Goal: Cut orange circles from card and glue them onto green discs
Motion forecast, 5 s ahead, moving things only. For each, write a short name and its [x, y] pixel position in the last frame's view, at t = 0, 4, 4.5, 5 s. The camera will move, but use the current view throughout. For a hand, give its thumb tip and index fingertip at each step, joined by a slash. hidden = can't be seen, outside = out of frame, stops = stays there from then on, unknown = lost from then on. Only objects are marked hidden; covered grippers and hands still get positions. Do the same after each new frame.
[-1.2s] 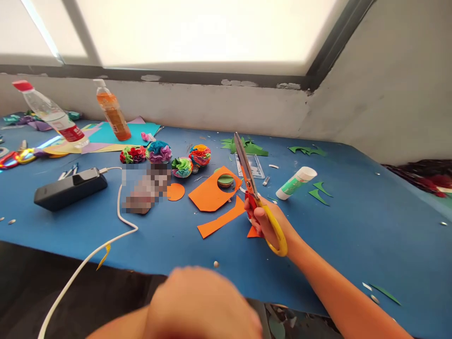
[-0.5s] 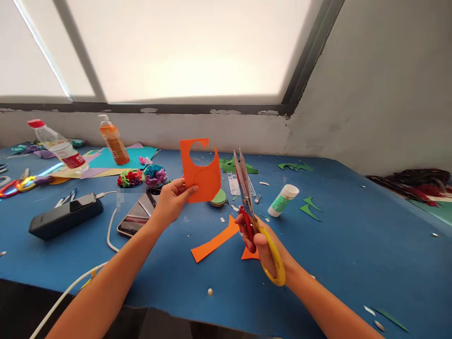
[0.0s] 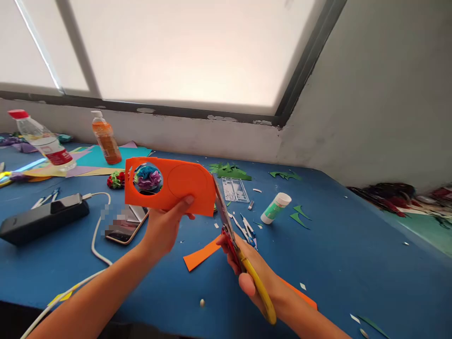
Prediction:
orange card sheet with round cutouts: [170, 186] [196, 179] [196, 176] [194, 176]
left hand: [193, 194]/[189, 187] [194, 211]/[180, 231] [190, 205]/[184, 217] [185, 202]/[186, 204]

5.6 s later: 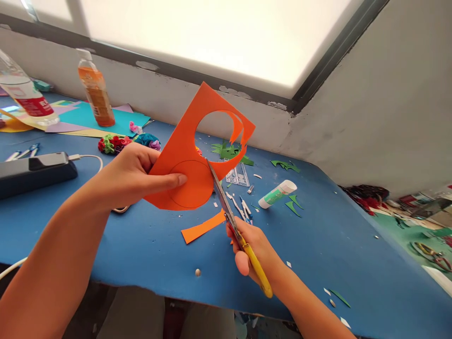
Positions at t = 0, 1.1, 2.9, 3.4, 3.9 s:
scissors with red and yellow handles: [234, 227] [228, 225] [245, 232] [240, 230] hidden
orange card sheet with round cutouts: [200, 153] [190, 160] [232, 181] [225, 183] [219, 185]
left hand: [184, 179]/[181, 178] [164, 178]/[164, 167] [218, 199]/[214, 200] [208, 197]/[205, 195] [197, 196]/[197, 194]
right hand: [222, 234]/[233, 241] [226, 241]/[232, 243] [226, 245]/[229, 232] [217, 267]/[232, 237] unknown

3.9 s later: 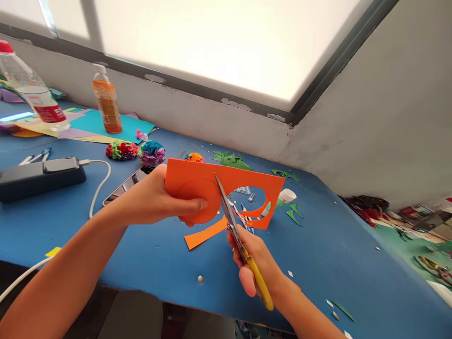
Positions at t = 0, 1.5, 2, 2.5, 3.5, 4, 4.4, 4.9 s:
orange card sheet with round cutouts: [223, 192] [222, 187] [230, 197] [229, 198] [225, 195] [225, 193] [231, 204] [224, 202]
left hand: [203, 202]/[202, 201] [212, 190]/[190, 207] [215, 198]/[190, 212] [215, 198]/[191, 216] [210, 194]/[194, 209] [211, 192]/[202, 204] [215, 206]/[191, 216] [217, 210]/[191, 218]

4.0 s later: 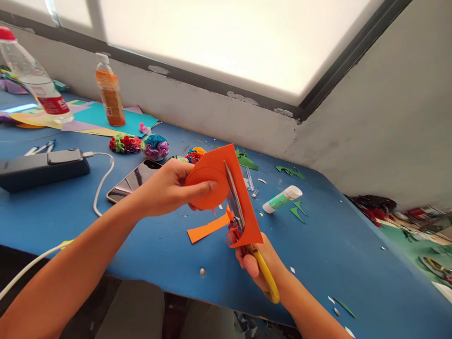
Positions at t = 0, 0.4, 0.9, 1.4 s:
scissors with red and yellow handles: [243, 232] [245, 235] [248, 229] [263, 226]
orange card sheet with round cutouts: [230, 188] [236, 199] [230, 197] [207, 205]
left hand: [217, 186]/[207, 198] [221, 200]/[196, 210] [222, 205]/[196, 212] [224, 246]/[208, 245]

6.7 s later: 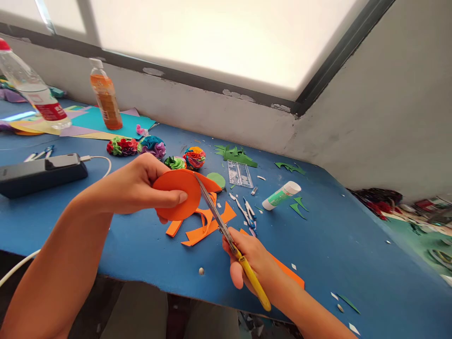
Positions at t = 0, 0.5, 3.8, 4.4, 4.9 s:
scissors with red and yellow handles: [228, 237] [231, 228] [235, 235] [233, 238] [231, 240]
orange card circle: [177, 195] [191, 167] [199, 200] [200, 200] [194, 203]
left hand: [186, 196]/[159, 209] [198, 169]/[194, 185] [205, 201]/[194, 216] [206, 201]/[194, 219] [202, 204]/[186, 223]
right hand: [224, 254]/[229, 254] [216, 251]/[227, 246] [218, 271]/[227, 242] unknown

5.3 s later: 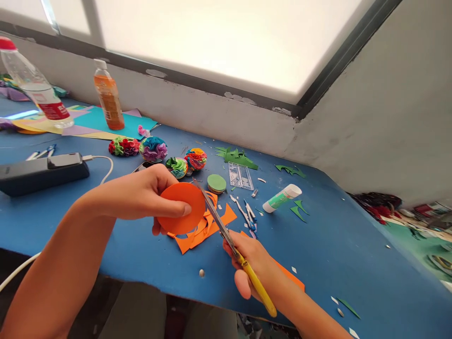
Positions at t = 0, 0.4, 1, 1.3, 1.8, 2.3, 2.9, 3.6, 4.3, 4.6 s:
scissors with red and yellow handles: [230, 244] [226, 241] [235, 235] [251, 228] [266, 217] [248, 206] [252, 207] [321, 242] [410, 296] outside
orange card sheet with round cutouts: [195, 224] [195, 224] [195, 224] [195, 224] [195, 224] [195, 224] [195, 216] [246, 233] [315, 268] [323, 283]
orange card circle: [181, 208] [172, 207] [201, 197] [212, 201] [227, 223] [180, 174] [172, 184] [164, 193] stops
orange card strip: [211, 228] [211, 228] [211, 228] [211, 228] [211, 228] [211, 228] [211, 228] [275, 271] hidden hidden
left hand: [188, 213]/[168, 230] [173, 214]/[163, 227] [211, 199]/[196, 213] [221, 198]/[210, 216] [237, 224]/[230, 236] [183, 181]/[176, 183] [188, 199]/[181, 182] [265, 261]/[239, 222] [318, 292]/[307, 261] [369, 333]/[363, 294]
right hand: [228, 262]/[235, 257] [235, 262]/[235, 259] [258, 274]/[223, 253] [271, 252]/[221, 242] [240, 224]/[238, 241] [258, 219]/[227, 225] [292, 217]/[226, 231] [377, 254]/[290, 260] outside/[349, 291] outside/[404, 337]

